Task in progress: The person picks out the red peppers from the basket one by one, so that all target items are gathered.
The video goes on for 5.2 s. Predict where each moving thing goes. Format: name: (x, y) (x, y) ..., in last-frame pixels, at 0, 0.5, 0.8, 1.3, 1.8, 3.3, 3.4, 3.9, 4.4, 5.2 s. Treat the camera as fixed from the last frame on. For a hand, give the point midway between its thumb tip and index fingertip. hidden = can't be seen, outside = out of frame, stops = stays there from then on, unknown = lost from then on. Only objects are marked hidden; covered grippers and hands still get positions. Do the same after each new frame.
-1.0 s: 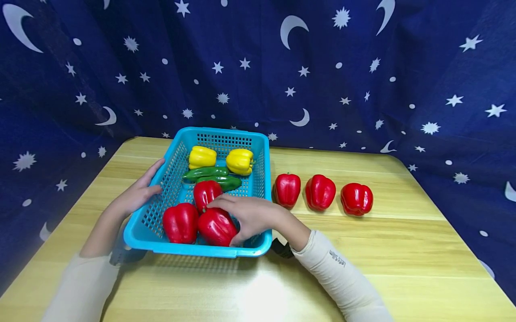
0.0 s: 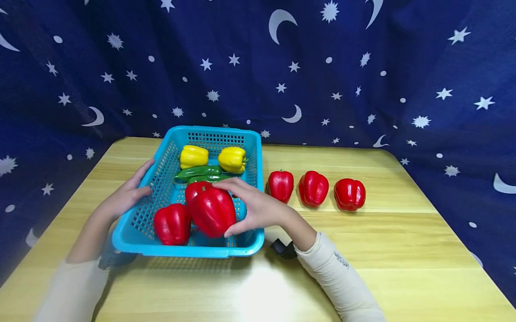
red bell pepper: (213, 212) (236, 196) (256, 190) (280, 195) (281, 207) (282, 226) (282, 226) (281, 228) stops
right hand: (223, 211) (246, 196) (268, 192) (292, 197) (291, 207) (286, 228) (286, 229) (288, 231) (291, 221) (268, 189)

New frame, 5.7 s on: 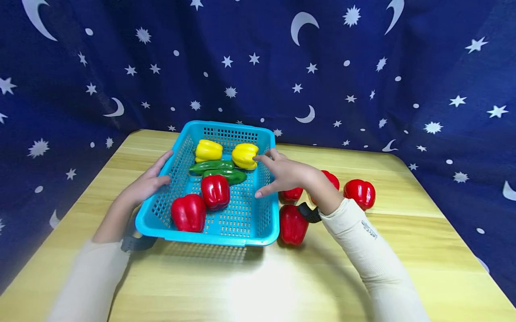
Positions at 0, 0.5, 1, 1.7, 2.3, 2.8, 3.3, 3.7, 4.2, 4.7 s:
red bell pepper: (215, 192) (215, 192) (215, 192) (212, 191) (211, 189) (214, 180) (233, 171) (250, 173) (275, 176) (312, 187)
right hand: (259, 176) (234, 177) (219, 175) (213, 192) (211, 188) (215, 177) (235, 169) (254, 170) (284, 173) (322, 187)

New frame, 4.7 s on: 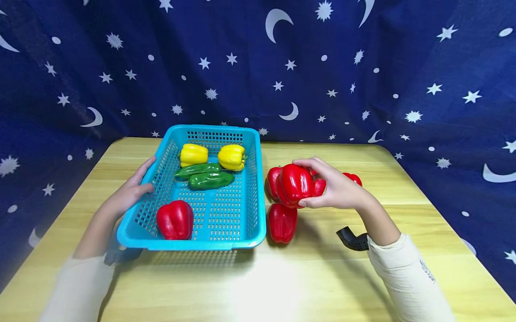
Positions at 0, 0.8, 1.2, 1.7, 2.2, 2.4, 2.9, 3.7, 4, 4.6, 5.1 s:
red bell pepper: (294, 185) (319, 203) (319, 205) (319, 211) (321, 211) (321, 211) (321, 213) (301, 220) stops
right hand: (303, 184) (328, 206) (327, 211) (324, 217) (326, 219) (326, 220) (328, 219) (321, 211) (314, 204) (279, 187) (222, 179)

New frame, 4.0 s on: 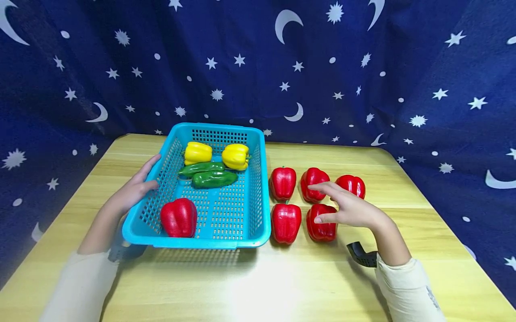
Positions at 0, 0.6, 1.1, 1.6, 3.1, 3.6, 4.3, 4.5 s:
red bell pepper: (179, 218) (179, 218) (179, 218) (179, 218) (177, 218) (178, 217) (183, 203) (188, 195)
right hand: (319, 205) (284, 187) (228, 179) (194, 190) (181, 218) (179, 218) (186, 202) (192, 195)

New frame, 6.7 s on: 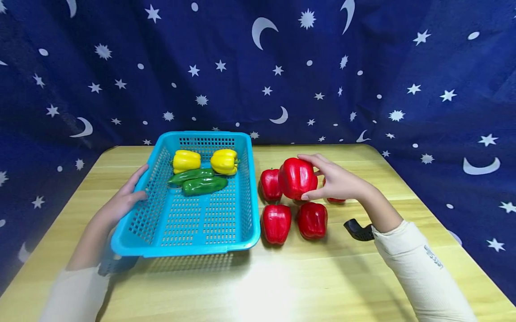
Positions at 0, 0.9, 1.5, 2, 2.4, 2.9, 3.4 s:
red bell pepper: (298, 179) (341, 193) (349, 213) (347, 219) stops
right hand: (307, 177) (352, 196) (360, 215) (360, 222) stops

